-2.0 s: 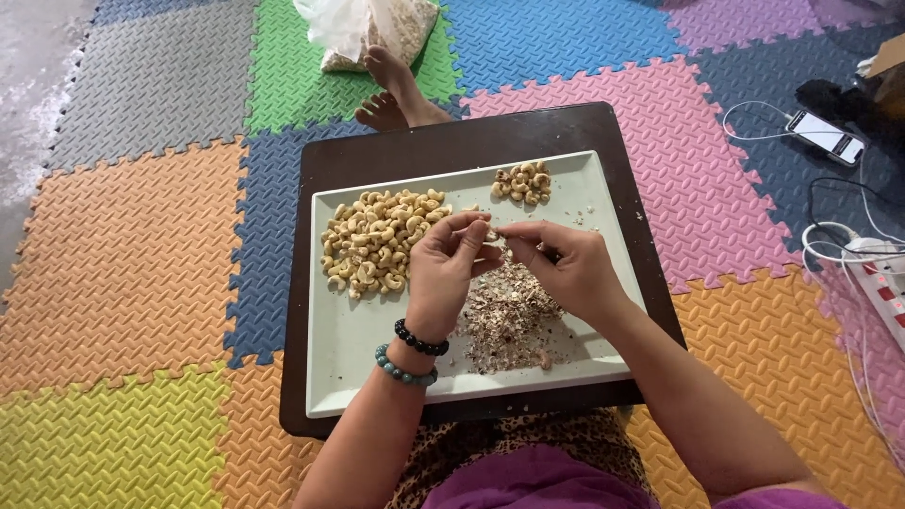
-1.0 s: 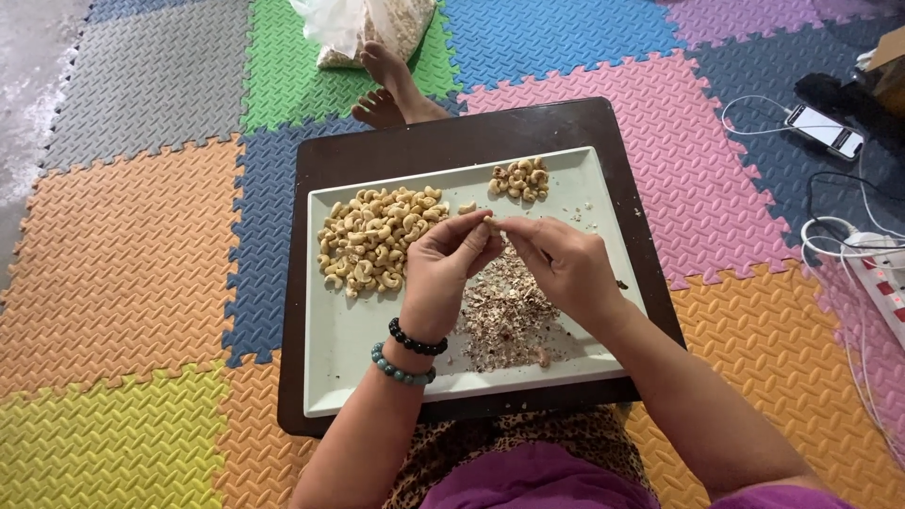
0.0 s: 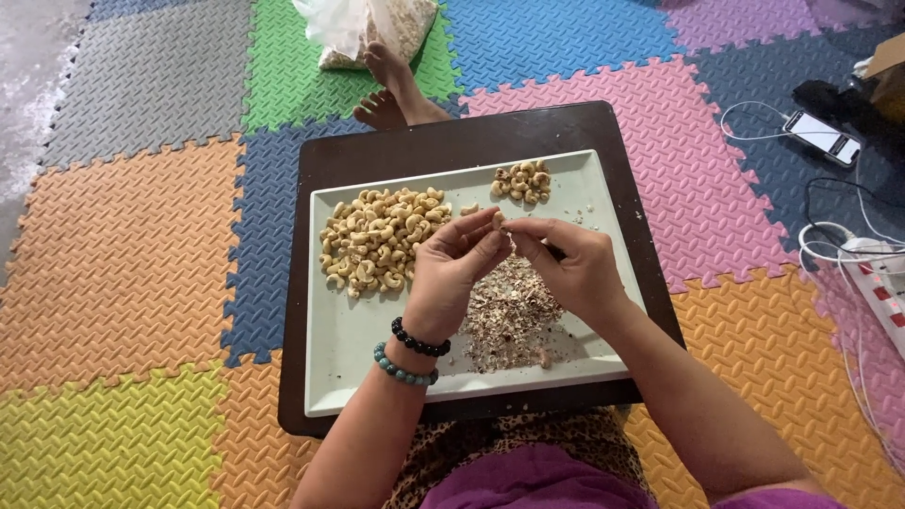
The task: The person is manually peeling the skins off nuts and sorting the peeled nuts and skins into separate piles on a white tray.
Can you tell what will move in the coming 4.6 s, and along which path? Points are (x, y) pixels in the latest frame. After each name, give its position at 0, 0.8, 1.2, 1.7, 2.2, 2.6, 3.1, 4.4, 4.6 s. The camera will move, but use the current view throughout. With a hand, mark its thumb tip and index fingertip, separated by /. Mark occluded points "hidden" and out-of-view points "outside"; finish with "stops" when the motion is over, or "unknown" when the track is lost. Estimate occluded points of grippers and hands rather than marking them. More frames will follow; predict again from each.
small dark-handled peeling knife: (553, 250) (602, 198) (564, 188) (562, 197) (552, 218) (550, 193) (547, 203) (552, 245) (553, 244)
cashew nut: (498, 221) (470, 209) hidden hidden hidden hidden hidden hidden hidden
cashew nut: hidden hidden hidden (538, 199) (515, 227) hidden hidden hidden hidden
cashew nut: hidden hidden hidden hidden hidden hidden (532, 202) (501, 224) (501, 224)
left hand: (498, 233)/(495, 213) (475, 222)/(469, 198) (414, 221)/(414, 194) (488, 233)/(490, 213) (509, 237)/(509, 224) (426, 209)/(423, 200) (487, 235)/(491, 213) (489, 226)/(494, 212) (490, 227)/(494, 212)
right hand: (518, 231)/(508, 221) (575, 180)/(584, 140) (552, 192)/(546, 147) (534, 204)/(546, 141) (517, 230)/(528, 164) (540, 196)/(535, 143) (533, 206)/(528, 148) (515, 235)/(508, 213) (516, 235)/(508, 215)

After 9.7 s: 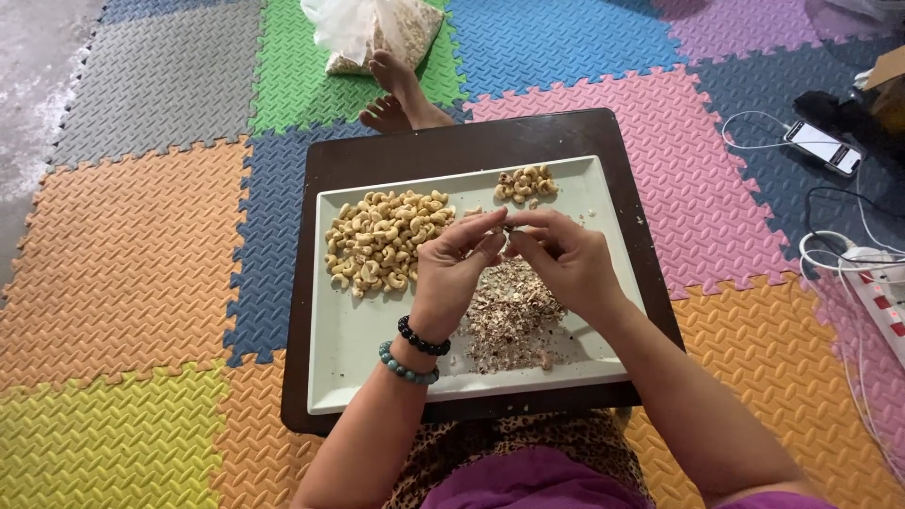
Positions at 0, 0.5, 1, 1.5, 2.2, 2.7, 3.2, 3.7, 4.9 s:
small dark-handled peeling knife: (549, 245) (553, 245) (601, 180) (562, 185) (545, 242) (548, 243) stops
cashew nut: hidden hidden hidden (541, 190) (499, 223) (503, 225) (506, 230) stops
left hand: (504, 236)/(502, 208) (502, 232)/(492, 211) (442, 215)/(438, 200) (471, 229)/(472, 214) (487, 226)/(492, 210) (495, 233)/(498, 206) (503, 240)/(503, 212) (505, 243)/(501, 221) (509, 245)/(501, 224)
right hand: (514, 237)/(509, 216) (521, 229)/(510, 209) (583, 183)/(594, 134) (549, 200)/(546, 152) (513, 238)/(507, 206) (516, 239)/(509, 210) (516, 242)/(508, 215) stops

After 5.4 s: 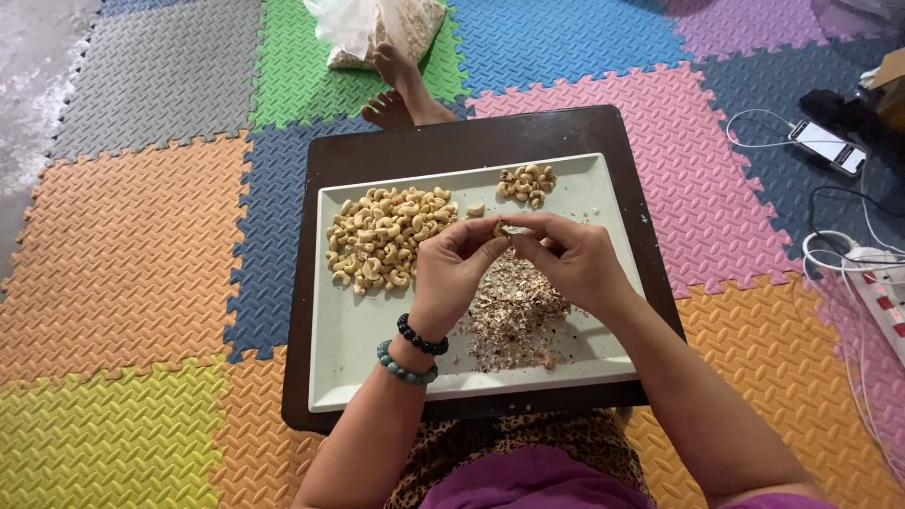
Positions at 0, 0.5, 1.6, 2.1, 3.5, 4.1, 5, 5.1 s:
left hand: (509, 242)/(501, 223) (505, 238)/(503, 220) (493, 225)/(504, 217) stops

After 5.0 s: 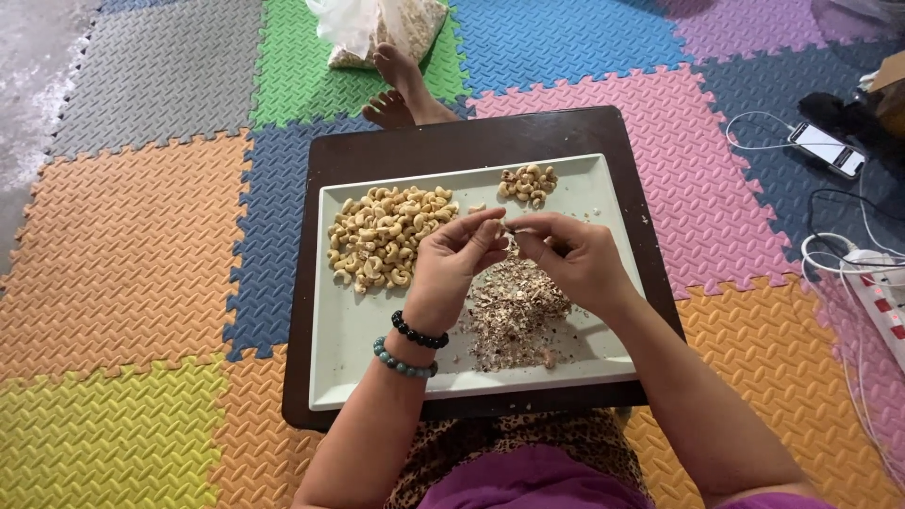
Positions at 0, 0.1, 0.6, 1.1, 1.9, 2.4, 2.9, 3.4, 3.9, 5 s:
small dark-handled peeling knife: (552, 243) (551, 244) (552, 244) (559, 246) (597, 186) (557, 195) (549, 224) (552, 244) stops
cashew nut: hidden hidden hidden hidden hidden (543, 196) (509, 217) (499, 219) (504, 221) (508, 222)
left hand: (491, 226)/(498, 214) (494, 228)/(499, 216) (493, 231)/(498, 213) (494, 233)/(499, 220) (457, 215)/(457, 199) (463, 219)/(468, 203) (498, 227)/(501, 207) (489, 221)/(497, 210) (496, 229)/(501, 213) (496, 227)/(503, 218)
right hand: (518, 237)/(510, 223) (517, 240)/(509, 219) (518, 238)/(510, 217) (521, 230)/(505, 216) (571, 185)/(574, 148) (551, 203)/(537, 161) (510, 235)/(520, 164) (517, 233)/(506, 204) (516, 233)/(508, 201) (520, 228)/(509, 210)

